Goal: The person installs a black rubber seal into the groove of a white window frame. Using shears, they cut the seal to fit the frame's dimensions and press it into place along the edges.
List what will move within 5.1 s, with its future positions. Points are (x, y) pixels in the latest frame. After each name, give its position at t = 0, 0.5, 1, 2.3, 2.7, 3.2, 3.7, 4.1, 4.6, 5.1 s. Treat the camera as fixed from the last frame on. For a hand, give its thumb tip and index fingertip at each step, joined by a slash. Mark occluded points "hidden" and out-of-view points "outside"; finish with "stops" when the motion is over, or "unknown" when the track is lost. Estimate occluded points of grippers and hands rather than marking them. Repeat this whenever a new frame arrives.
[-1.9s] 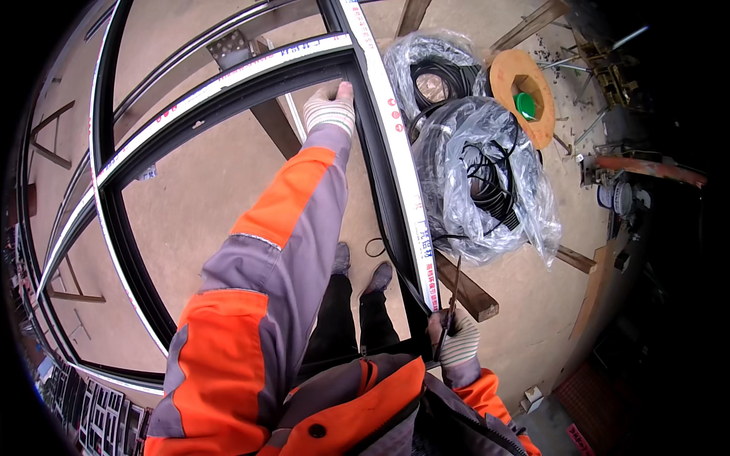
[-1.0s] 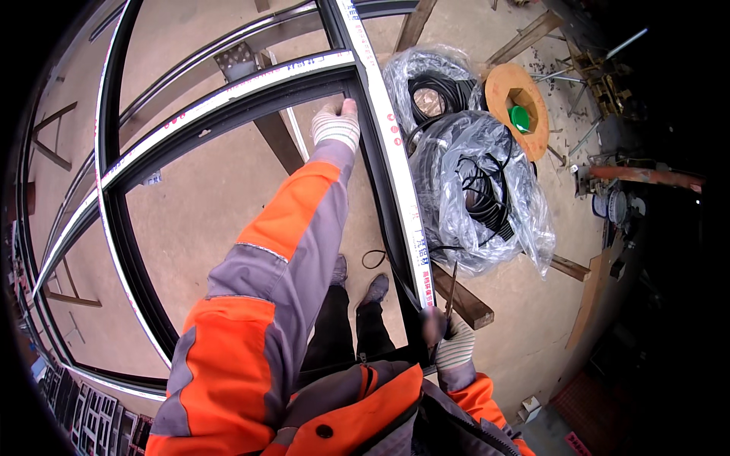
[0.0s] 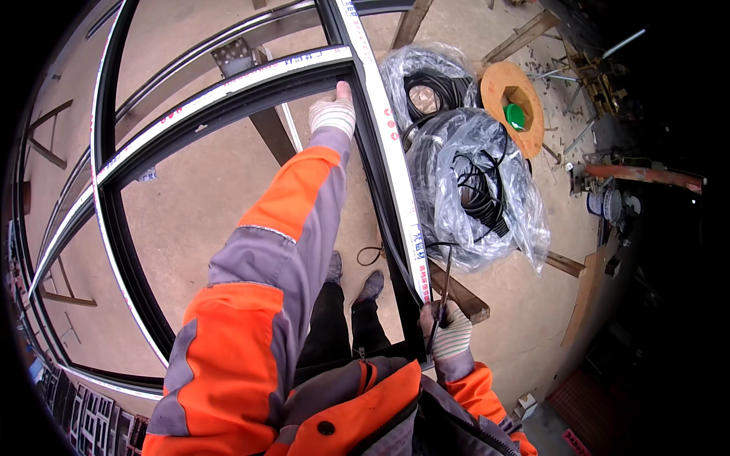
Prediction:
dark-handled shears: (441, 304) (440, 303) (435, 302) (432, 290) (432, 283) (431, 292) (453, 374) (441, 366) (444, 365) (444, 360)
black rubber seal strip: (386, 236) (387, 238) (387, 240) (388, 245) (391, 244) (394, 255) (399, 289) stops
left hand: (342, 84)/(336, 103) (347, 103)/(341, 111) (345, 116)/(338, 124) (360, 149)/(355, 155) (364, 163)/(358, 167) (366, 176)/(360, 178) (362, 173)/(353, 175) (365, 180)/(356, 182) (371, 196)/(365, 198) (374, 207)/(367, 207)
right hand: (426, 311)/(427, 314) (425, 309)/(426, 312) (423, 305)/(425, 315) (419, 296)/(424, 304) (419, 294)/(423, 299) (419, 301)/(422, 304) (439, 387)/(439, 390) (428, 383)/(428, 385) stops

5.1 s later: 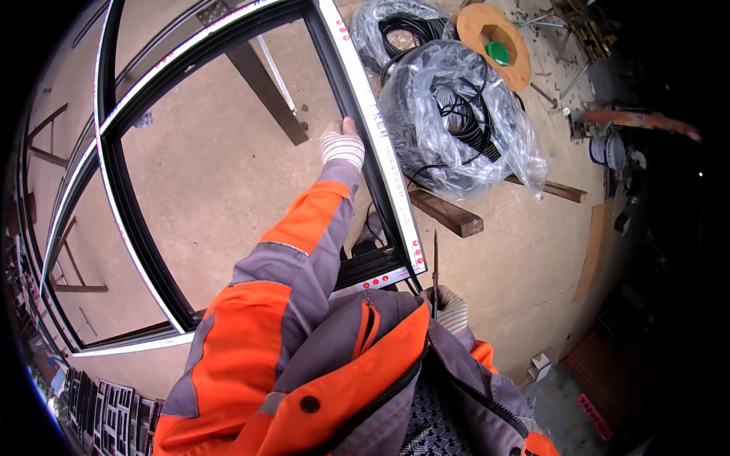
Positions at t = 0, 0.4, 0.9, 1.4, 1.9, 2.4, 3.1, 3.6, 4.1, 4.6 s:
left hand: (348, 120)/(344, 125) (352, 132)/(348, 135) (354, 145)/(354, 149) (358, 154)/(354, 157) (362, 166)/(361, 169) (367, 178)/(364, 179) (374, 187)/(369, 188) (372, 197)/(369, 199) (379, 211)/(374, 210) (384, 225)/(379, 226)
right hand: (423, 296)/(423, 301) (420, 296)/(421, 301) (419, 298)/(420, 302) (420, 295)/(421, 301) (420, 293)/(421, 299) (419, 293)/(420, 298) (418, 290)/(419, 295) (417, 287)/(419, 294) (417, 283)/(419, 291) (416, 281)/(419, 288)

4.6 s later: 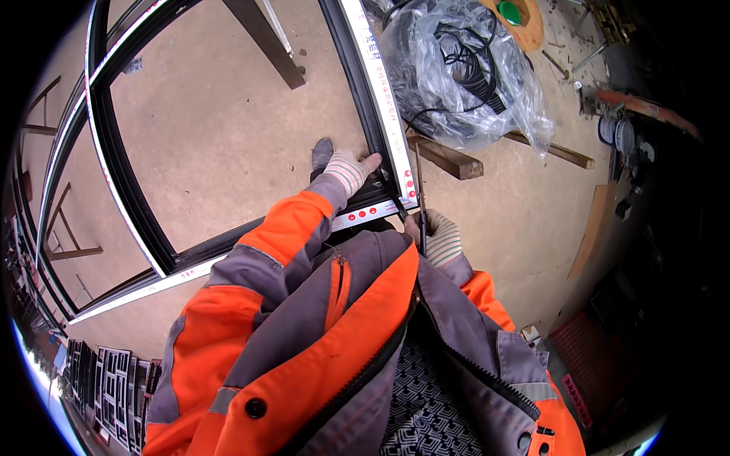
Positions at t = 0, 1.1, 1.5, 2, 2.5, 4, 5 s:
dark-handled shears: (422, 202) (418, 196) (419, 200) (419, 196) (415, 188) (417, 193) (449, 168)
black rubber seal strip: (373, 137) (375, 139) (374, 140) (375, 132) (373, 130) (381, 132) (377, 115)
left hand: (377, 159)/(372, 161) (378, 173)/(365, 171) (378, 172)/(366, 171) (355, 97)/(347, 101) (369, 172)/(380, 167) (377, 175)/(384, 170) (368, 119)/(370, 112)
right hand: (408, 218)/(411, 226) (402, 212)/(404, 220) (400, 211)/(402, 218) (399, 205)/(402, 211) (396, 200)/(399, 202) (395, 198)/(401, 199) (421, 159)/(422, 168)

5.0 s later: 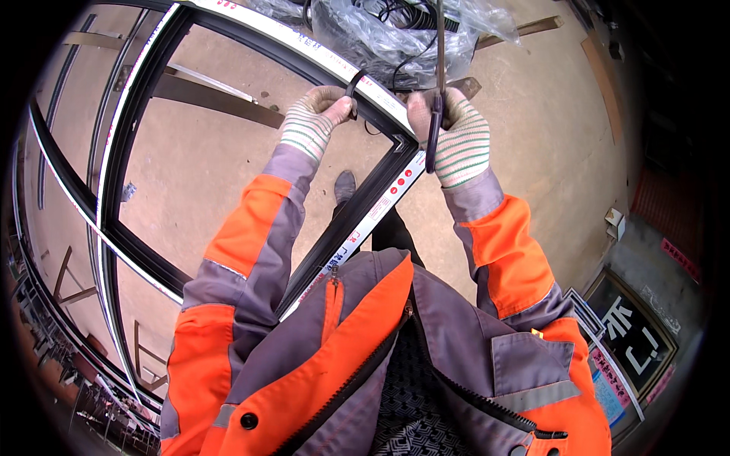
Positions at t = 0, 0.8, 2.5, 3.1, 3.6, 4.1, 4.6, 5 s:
dark-handled shears: (439, 91) (376, 160) (379, 159) (377, 157) (379, 159) (378, 160) (422, 168) (436, 131)
black rubber seal strip: (352, 95) (353, 92) (360, 96) (362, 92) (364, 91) (364, 91) (367, 96) (378, 126)
left hand: (347, 102)/(346, 96) (349, 104)/(346, 96) (357, 109)/(350, 87) (353, 85)/(358, 77) (367, 81)/(372, 73) (364, 81)/(369, 71) (363, 102)/(368, 85) (406, 181)/(415, 169)
right hand: (409, 99)/(418, 108) (359, 162)/(365, 181) (366, 157)/(373, 186) (362, 166)/(368, 186) (364, 165)/(369, 187) (363, 165)/(370, 191) (400, 180)/(403, 191) (420, 153)/(420, 144)

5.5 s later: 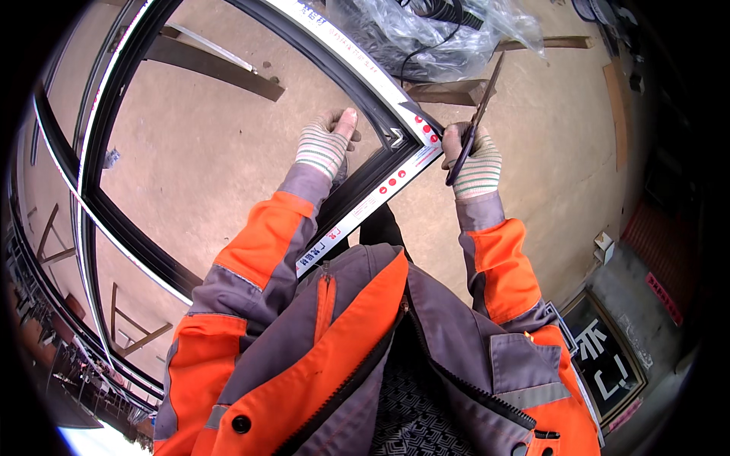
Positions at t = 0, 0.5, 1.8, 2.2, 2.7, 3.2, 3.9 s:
dark-handled shears: (478, 116) (468, 98) (458, 85) stops
black rubber seal offcut: (423, 117) (426, 88) (417, 79) stops
left hand: (354, 112)/(356, 118) (346, 85)/(347, 92) (363, 103)/(362, 111) (374, 111)/(372, 121) (381, 121)/(377, 131) (379, 117)/(377, 132) (386, 128)/(376, 137)
right hand: (443, 131)/(447, 133) (445, 95)/(449, 102) (436, 89)/(441, 93) stops

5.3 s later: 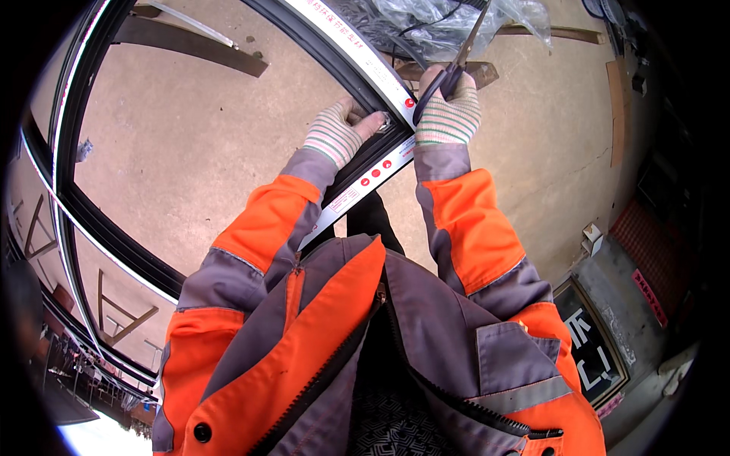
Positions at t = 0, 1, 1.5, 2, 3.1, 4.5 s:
dark-handled shears: (457, 64) (455, 64) (456, 64) (459, 65) (460, 69) (493, 117)
black rubber seal offcut: (412, 54) (409, 55) (411, 55) (412, 55) (413, 56) (442, 114)
left hand: (377, 115)/(365, 117) (378, 119)/(370, 118) (383, 120)/(372, 122) (384, 122)/(371, 124) (260, 2)/(259, 12) (375, 118)/(364, 125)
right hand: (431, 67)/(436, 70) (430, 68)/(434, 71) (431, 67)/(435, 71) (431, 68)/(435, 71) (435, 69)/(438, 73) (462, 129)/(463, 132)

